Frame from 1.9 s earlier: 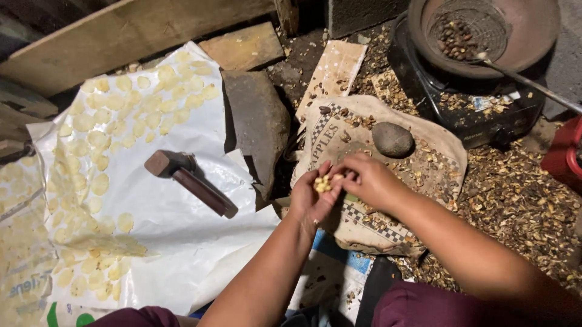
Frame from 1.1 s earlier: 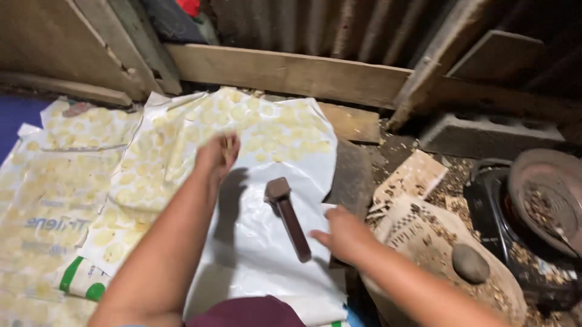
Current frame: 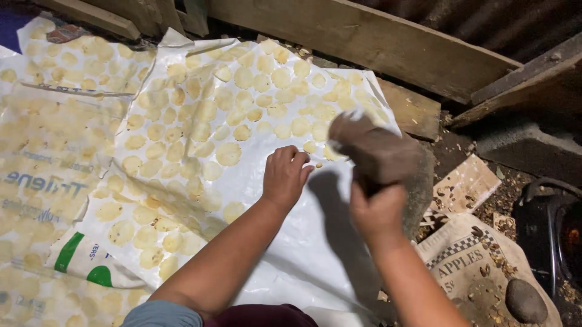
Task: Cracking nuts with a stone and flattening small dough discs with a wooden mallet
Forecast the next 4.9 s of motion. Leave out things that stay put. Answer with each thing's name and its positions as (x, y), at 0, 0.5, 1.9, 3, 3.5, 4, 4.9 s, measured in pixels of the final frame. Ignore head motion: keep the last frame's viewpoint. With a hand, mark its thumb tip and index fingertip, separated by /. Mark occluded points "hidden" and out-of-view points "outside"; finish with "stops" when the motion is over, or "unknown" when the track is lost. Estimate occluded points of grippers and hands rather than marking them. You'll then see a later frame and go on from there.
wooden mallet: (375, 159) (395, 141) (316, 170) (322, 151) (323, 147) (377, 81) (304, 133)
left hand: (311, 167)/(305, 161) (314, 166)/(315, 162) (278, 170)/(279, 166) (273, 175)/(270, 158) (271, 158)/(274, 153) (292, 154)/(292, 150) (262, 146)/(264, 144)
right hand: (352, 177)/(360, 181) (375, 160)/(385, 163) (317, 189)/(337, 178) (317, 169)/(334, 170) (317, 164)/(335, 162) (345, 115)/(352, 124) (300, 149)/(318, 147)

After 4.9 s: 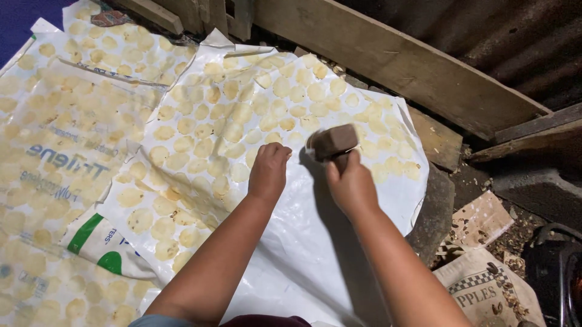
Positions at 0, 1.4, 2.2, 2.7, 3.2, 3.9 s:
wooden mallet: (335, 148) (345, 136) (352, 106) (311, 145) (308, 148) (293, 165)
left hand: (288, 156)/(290, 154) (291, 161)/(287, 160) (285, 160)/(289, 149) (280, 182)/(282, 174) (273, 174)/(277, 162) (254, 174)/(255, 153)
right hand: (330, 164)/(346, 164) (329, 151)/(344, 159) (342, 127)/(350, 136) (308, 156)/(324, 157) (304, 158)/(320, 162) (292, 181)/(309, 181)

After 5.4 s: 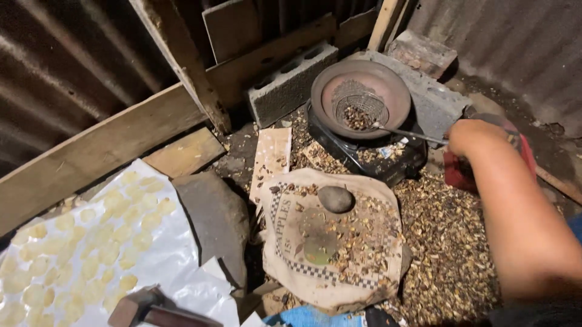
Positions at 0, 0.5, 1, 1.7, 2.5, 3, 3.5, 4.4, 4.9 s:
round grey stone: (336, 199) (336, 199) (336, 199) (336, 199) (381, 226) (353, 227) (353, 230) (340, 220) (334, 224)
handful of dark roasted nuts: hidden hidden (351, 114) (313, 250) (338, 235) (320, 237) (326, 235) hidden hidden
right hand: (458, 152)/(461, 153) (338, 113)/(355, 103) (350, 116)/(350, 118) (383, 237)/(379, 246) (378, 237)/(378, 215) (349, 235)/(349, 214) (353, 241)/(351, 224) (334, 226)/(343, 212) (333, 230)/(329, 216)

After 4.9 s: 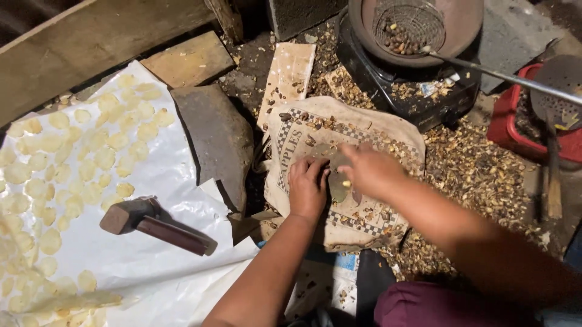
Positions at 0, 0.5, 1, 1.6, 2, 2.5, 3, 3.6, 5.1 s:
round grey stone: (346, 161) (341, 168) (351, 167) (342, 162) (333, 165) (341, 170) (331, 159) (328, 163) (324, 152)
left hand: (328, 172)/(328, 163) (323, 177)/(321, 165) (334, 174)/(330, 169) (320, 175)/(319, 168) (321, 177)/(318, 163) (323, 173)/(319, 169) (312, 178)/(313, 165) (309, 170)/(307, 165) (322, 173)/(309, 159)
right hand: (344, 167)/(342, 150) (336, 180)/(331, 161) (347, 172)/(347, 156) (341, 168)/(342, 151) (331, 175)/(327, 154) (338, 182)/(333, 163) (331, 167)/(334, 149) (326, 176)/(319, 159) (328, 165)/(325, 139)

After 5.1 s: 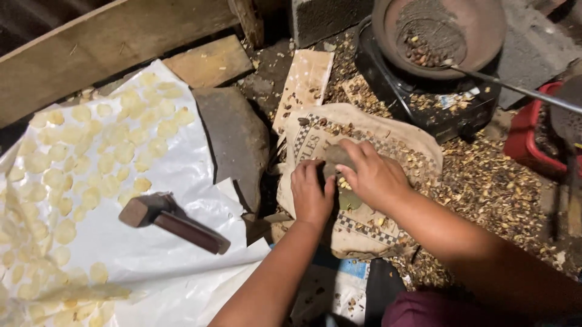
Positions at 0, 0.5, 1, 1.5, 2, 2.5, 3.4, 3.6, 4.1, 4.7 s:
round grey stone: (339, 158) (341, 161) (326, 162) (338, 158) (365, 141) (378, 151) stops
left hand: (335, 179)/(323, 164) (330, 175)/(322, 157) (323, 185)/(307, 159) (324, 185)/(316, 158) (331, 177)/(334, 167) (339, 176)/(336, 172) (318, 196)/(312, 206) (314, 195)/(310, 195) (323, 204)/(321, 204) (334, 182)/(334, 173)
right hand: (343, 171)/(341, 145) (341, 168)/(346, 152) (326, 174)/(321, 152) (334, 164)/(345, 151) (366, 159)/(358, 136) (383, 192)/(377, 187) (348, 184)/(351, 182) (354, 194)/(358, 192) (362, 186)/(358, 179) (361, 177)/(356, 172)

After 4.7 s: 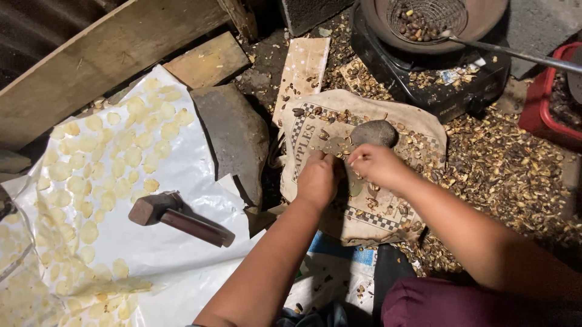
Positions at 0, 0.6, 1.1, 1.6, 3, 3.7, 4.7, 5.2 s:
wooden mallet: (176, 218) (176, 218) (176, 218) (176, 218) (137, 79) (182, 118) (182, 132) (180, 141)
left hand: (332, 172)/(332, 163) (292, 168)/(306, 175) (299, 171)/(307, 168) (305, 175)/(310, 170) (193, 141)/(191, 141) (169, 156)/(171, 154) (162, 161)/(159, 165) (165, 156)/(155, 152)
right hand: (357, 165)/(352, 161) (323, 165)/(323, 169) (342, 172)/(341, 168) (321, 190)/(317, 167) (137, 98)/(149, 109) (178, 133)/(205, 119) (181, 145)/(206, 128) (183, 155)/(204, 136)

